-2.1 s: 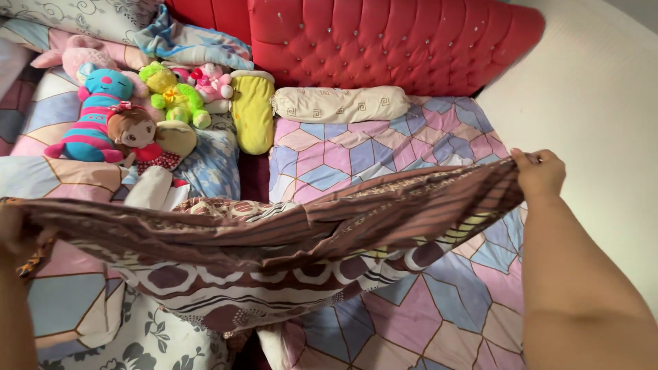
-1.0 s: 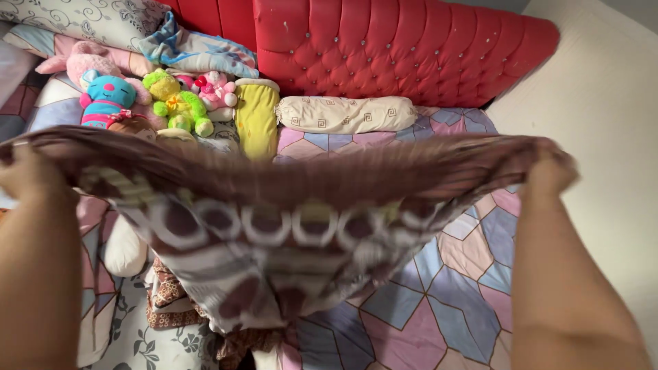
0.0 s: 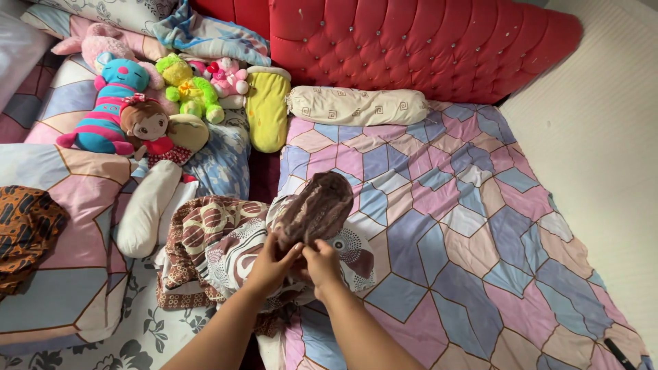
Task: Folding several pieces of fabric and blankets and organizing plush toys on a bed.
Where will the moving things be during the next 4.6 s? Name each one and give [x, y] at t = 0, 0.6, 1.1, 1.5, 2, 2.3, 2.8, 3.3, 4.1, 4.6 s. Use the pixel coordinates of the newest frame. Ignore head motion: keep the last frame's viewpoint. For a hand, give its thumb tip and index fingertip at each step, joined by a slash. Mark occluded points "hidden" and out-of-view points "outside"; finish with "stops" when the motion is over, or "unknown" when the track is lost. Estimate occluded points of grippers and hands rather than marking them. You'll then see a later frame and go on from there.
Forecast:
brown and white patterned blanket: [303, 231] [303, 275] [270, 280] [252, 280] [256, 275] [267, 305] [285, 286] [278, 252] [295, 226] [302, 184]
left hand: [296, 248]/[285, 240] [268, 296]/[269, 268] [209, 283]/[213, 257] [166, 245]/[171, 227] [173, 254]/[175, 222] [242, 268]/[244, 236] [250, 293]/[234, 252] [259, 287]/[252, 266] [247, 290]/[241, 284] [165, 88]/[159, 81]
right hand: [305, 247]/[304, 249] [347, 259]/[356, 255] [336, 279]/[353, 263] [341, 261]/[331, 256] [333, 215]/[358, 192] [249, 272]/[242, 227] [274, 219]/[264, 209] [281, 160]/[274, 141] [333, 160]/[327, 147] [462, 142]/[460, 121]

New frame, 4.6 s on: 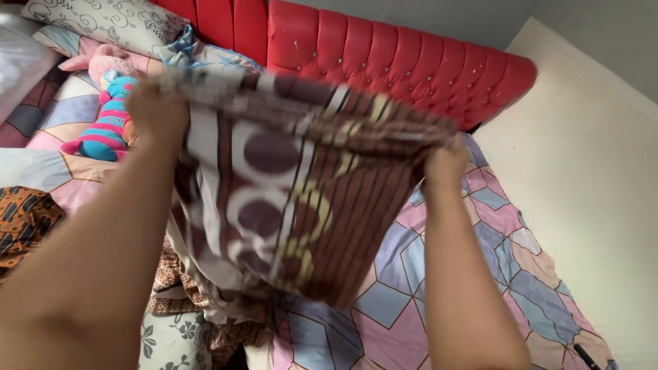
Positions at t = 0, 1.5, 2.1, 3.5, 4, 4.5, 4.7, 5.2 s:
brown and white patterned blanket: [293, 185] [254, 277] [258, 214] [274, 230] [272, 286] [268, 229] [270, 229] [304, 264]
left hand: [175, 100]/[170, 94] [206, 273]/[225, 257] [168, 172]/[194, 142] [194, 209]/[216, 201] [242, 330]/[248, 327] [143, 205]/[157, 179] [162, 189]/[177, 172] [221, 224]/[220, 206]
right hand: [430, 149]/[428, 132] [337, 270]/[349, 245] [341, 229]/[340, 221] [361, 199]/[351, 202] [335, 224]/[328, 226] [397, 192]/[384, 192] [363, 219]/[359, 208] [403, 240]/[397, 222]

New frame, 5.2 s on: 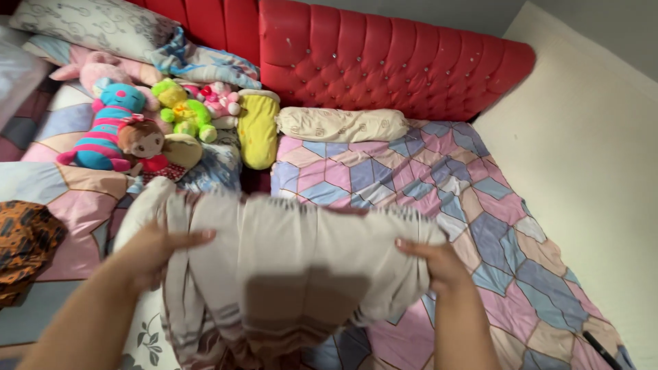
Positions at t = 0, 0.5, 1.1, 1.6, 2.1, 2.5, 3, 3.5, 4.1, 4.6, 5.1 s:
brown and white patterned blanket: [298, 272] [349, 149] [365, 210] [330, 281] [331, 280] [326, 271] [321, 250] [323, 245] [323, 247] [318, 238] [320, 235]
left hand: [213, 236]/[213, 218] [315, 46]/[301, 40] [303, 204]/[282, 196] [268, 328]/[264, 320] [265, 312]/[250, 310] [275, 285]/[256, 274] [296, 203]/[270, 184] [315, 244]/[308, 225] [312, 248]/[304, 229] [312, 223]/[304, 206] [320, 220]/[312, 204]
right hand: [397, 244]/[391, 226] [470, 99]/[465, 99] [440, 232]/[444, 232] [394, 325]/[403, 338] [388, 354]/[384, 355] [389, 333]/[391, 338] [391, 223]/[408, 215] [337, 243]/[347, 231] [332, 250]/[344, 239] [340, 235]/[352, 224] [344, 232]/[355, 222]

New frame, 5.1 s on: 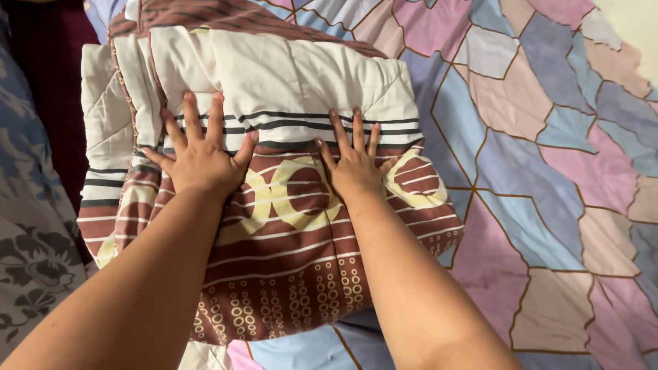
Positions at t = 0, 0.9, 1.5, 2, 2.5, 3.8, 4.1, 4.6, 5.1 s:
brown and white patterned blanket: [267, 170] [289, 174] [280, 199] [293, 170] hidden outside outside outside outside
left hand: [256, 138]/[219, 96] [236, 210]/[168, 179] [160, 259]/[193, 256] [1, 208]/[88, 190] unknown
right hand: [319, 146]/[334, 114] [349, 187]/[377, 168] [400, 235]/[378, 234] [484, 131]/[438, 126] outside outside outside outside outside

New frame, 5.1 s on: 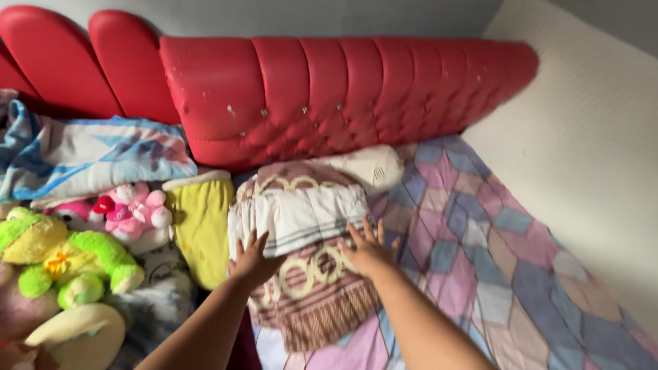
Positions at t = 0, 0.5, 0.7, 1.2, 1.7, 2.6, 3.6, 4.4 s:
brown and white patterned blanket: [306, 252] [310, 243] [316, 245] [316, 243] [315, 233] [313, 235] [331, 243] [331, 243]
girl doll in red dress: [15, 353] hidden hidden hidden hidden hidden outside outside
left hand: [287, 259]/[264, 233] [295, 270]/[280, 248] [306, 257]/[293, 234] [307, 234]/[295, 213] [309, 232]/[297, 212] [258, 229]/[255, 232] outside [73, 369]/outside
right hand: [338, 246]/[348, 224] [327, 251]/[333, 228] [323, 244]/[327, 221] [316, 222]/[329, 198] [318, 219]/[331, 198] [319, 227]/[328, 201] outside outside/[65, 305]

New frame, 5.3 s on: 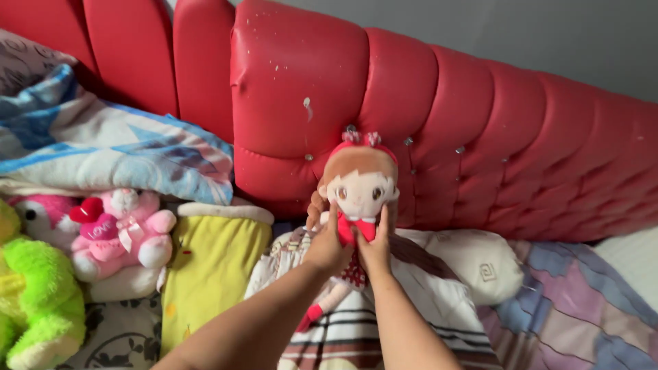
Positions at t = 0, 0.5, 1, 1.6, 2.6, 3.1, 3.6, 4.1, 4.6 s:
girl doll in red dress: [352, 224] [355, 223] [358, 226] [336, 235] [303, 271] stops
blue and pink striped plush: outside outside outside outside outside outside [364, 256] [410, 254] [408, 260]
left hand: [349, 244]/[327, 203] [327, 259]/[328, 226] [330, 276]/[324, 239] outside/[86, 361] outside outside [359, 340]/[349, 282] [399, 326]/[395, 280] [392, 322]/[383, 285]
right hand: [353, 227]/[385, 202] [337, 240]/[364, 217] [341, 250]/[347, 221] [322, 247]/[331, 215] outside [9, 305]/[93, 252] [381, 271]/[418, 223] [412, 262]/[446, 233] [379, 266]/[398, 243]

